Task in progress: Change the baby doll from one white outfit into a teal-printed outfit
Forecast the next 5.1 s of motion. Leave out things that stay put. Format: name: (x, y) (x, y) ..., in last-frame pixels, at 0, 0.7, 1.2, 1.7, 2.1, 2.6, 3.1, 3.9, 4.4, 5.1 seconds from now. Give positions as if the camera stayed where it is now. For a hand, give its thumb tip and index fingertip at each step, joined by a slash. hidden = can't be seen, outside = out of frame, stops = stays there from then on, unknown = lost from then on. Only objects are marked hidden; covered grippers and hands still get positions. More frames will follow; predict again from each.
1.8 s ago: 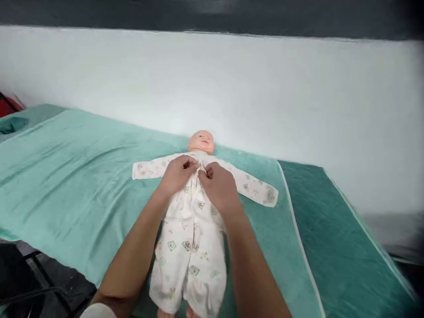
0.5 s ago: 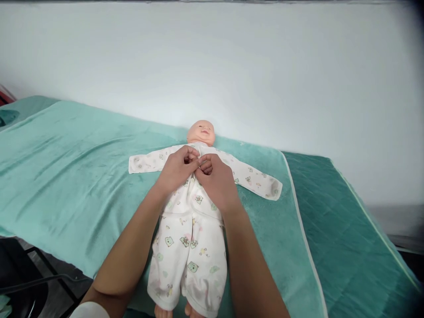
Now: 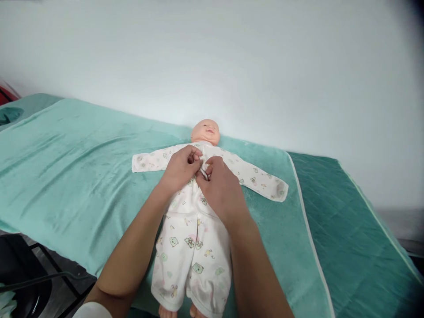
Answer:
left hand: (199, 163)/(202, 158) (201, 166)/(203, 165) (200, 166)/(200, 169) (201, 182)/(198, 185) (205, 181)/(201, 182) (207, 181)/(204, 183) (210, 184)/(201, 182) (209, 182)/(205, 175) (204, 186)/(206, 180) (184, 151)/(186, 155)
right hand: (200, 173)/(205, 167) (199, 173)/(206, 166) (206, 178)/(212, 183) (213, 185)/(220, 191) (212, 179)/(216, 187) (209, 179)/(209, 191) (209, 179)/(207, 183) (199, 189)/(205, 181) (206, 184)/(205, 181) (234, 173)/(232, 172)

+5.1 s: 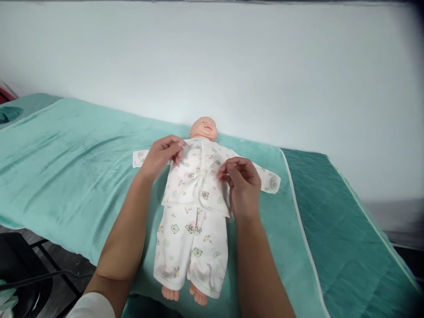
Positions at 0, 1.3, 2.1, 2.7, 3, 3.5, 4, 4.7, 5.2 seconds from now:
white patterned baby pants: (193, 246) (193, 246) (193, 246) (189, 240) (185, 252) (185, 249) (187, 248) (190, 253) (190, 253)
left hand: (183, 144)/(184, 148) (130, 157)/(137, 145) (144, 200)/(151, 189) (159, 274)/(162, 278) (145, 305)/(147, 314) (163, 312)/(167, 307) (164, 305)/(176, 311) (168, 234)/(172, 223) (183, 206)/(190, 201)
right hand: (229, 163)/(228, 163) (281, 176)/(284, 171) (236, 214)/(237, 207) (193, 290)/(190, 295) (196, 311)/(185, 317) (203, 313)/(201, 294) (213, 317)/outside (222, 251)/(222, 236) (207, 206)/(200, 202)

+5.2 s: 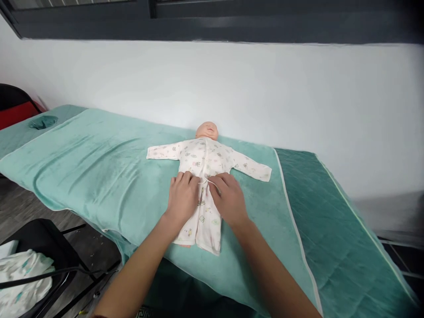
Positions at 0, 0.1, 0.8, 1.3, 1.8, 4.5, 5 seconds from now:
left hand: (194, 185)/(199, 182) (193, 187)/(199, 184) (175, 189)/(178, 192) (174, 193)/(179, 189) (110, 224)/(112, 217) (42, 250)/(20, 272) unknown
right hand: (212, 184)/(207, 182) (212, 187)/(207, 185) (229, 199)/(226, 196) (226, 200)/(224, 198) (228, 204)/(229, 201) unknown

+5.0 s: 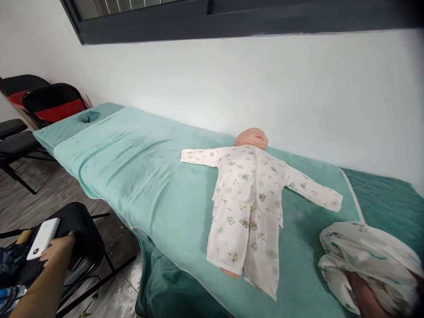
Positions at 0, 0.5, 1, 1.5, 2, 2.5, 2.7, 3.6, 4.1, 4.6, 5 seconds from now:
teal-printed white outfit: hidden hidden (389, 285) (389, 274) stops

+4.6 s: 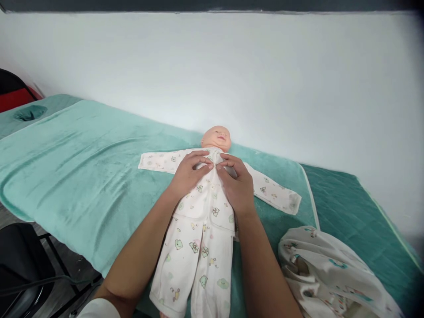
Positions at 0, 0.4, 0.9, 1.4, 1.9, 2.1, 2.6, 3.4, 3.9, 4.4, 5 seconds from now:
white patterned baby shirt: (209, 188) (210, 188) (209, 187) (210, 187) (209, 187) (209, 187) (211, 188) (208, 187) (212, 187) (215, 186) (236, 176)
left hand: (212, 166)/(214, 166) (213, 167)/(214, 168) (214, 169)/(212, 170) (213, 167)/(213, 171) (213, 167)/(214, 164) (213, 167)/(213, 166) (216, 188)/(212, 188) (214, 188)/(208, 190) (216, 190)/(215, 186) (198, 165)/(196, 166) (193, 153)/(196, 149)
right hand: (220, 167)/(218, 168) (216, 168)/(216, 169) (217, 168)/(215, 171) (219, 168)/(216, 170) (218, 167)/(214, 170) (214, 168)/(214, 169) (228, 170)/(230, 170) (212, 192)/(216, 198) (218, 186)/(218, 189) (236, 181)/(238, 187) (235, 167)/(238, 157)

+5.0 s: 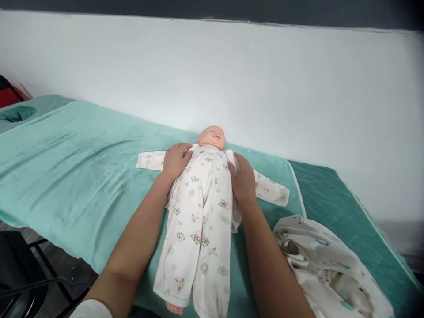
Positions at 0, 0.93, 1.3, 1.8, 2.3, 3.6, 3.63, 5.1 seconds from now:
white patterned baby shirt: (232, 172) (241, 171) (242, 172) (173, 183) (177, 184) (244, 188) (246, 188) (241, 191)
baby doll: (207, 179) (205, 178) (205, 180) (209, 182) (223, 180) (209, 182) (209, 182) (200, 179)
left hand: (191, 151)/(193, 148) (175, 150)/(179, 148) (175, 151)/(176, 154) (169, 149)/(173, 148) (164, 156)/(171, 152) (174, 160)/(176, 148) (174, 161)/(176, 148) (241, 177)/(242, 177)
right hand: (230, 163)/(233, 155) (206, 157)/(200, 152) (182, 162)/(181, 159) (186, 161)/(184, 155) (201, 154)/(198, 148) (254, 177)/(249, 163) (256, 177)/(252, 163) (257, 171)/(252, 172)

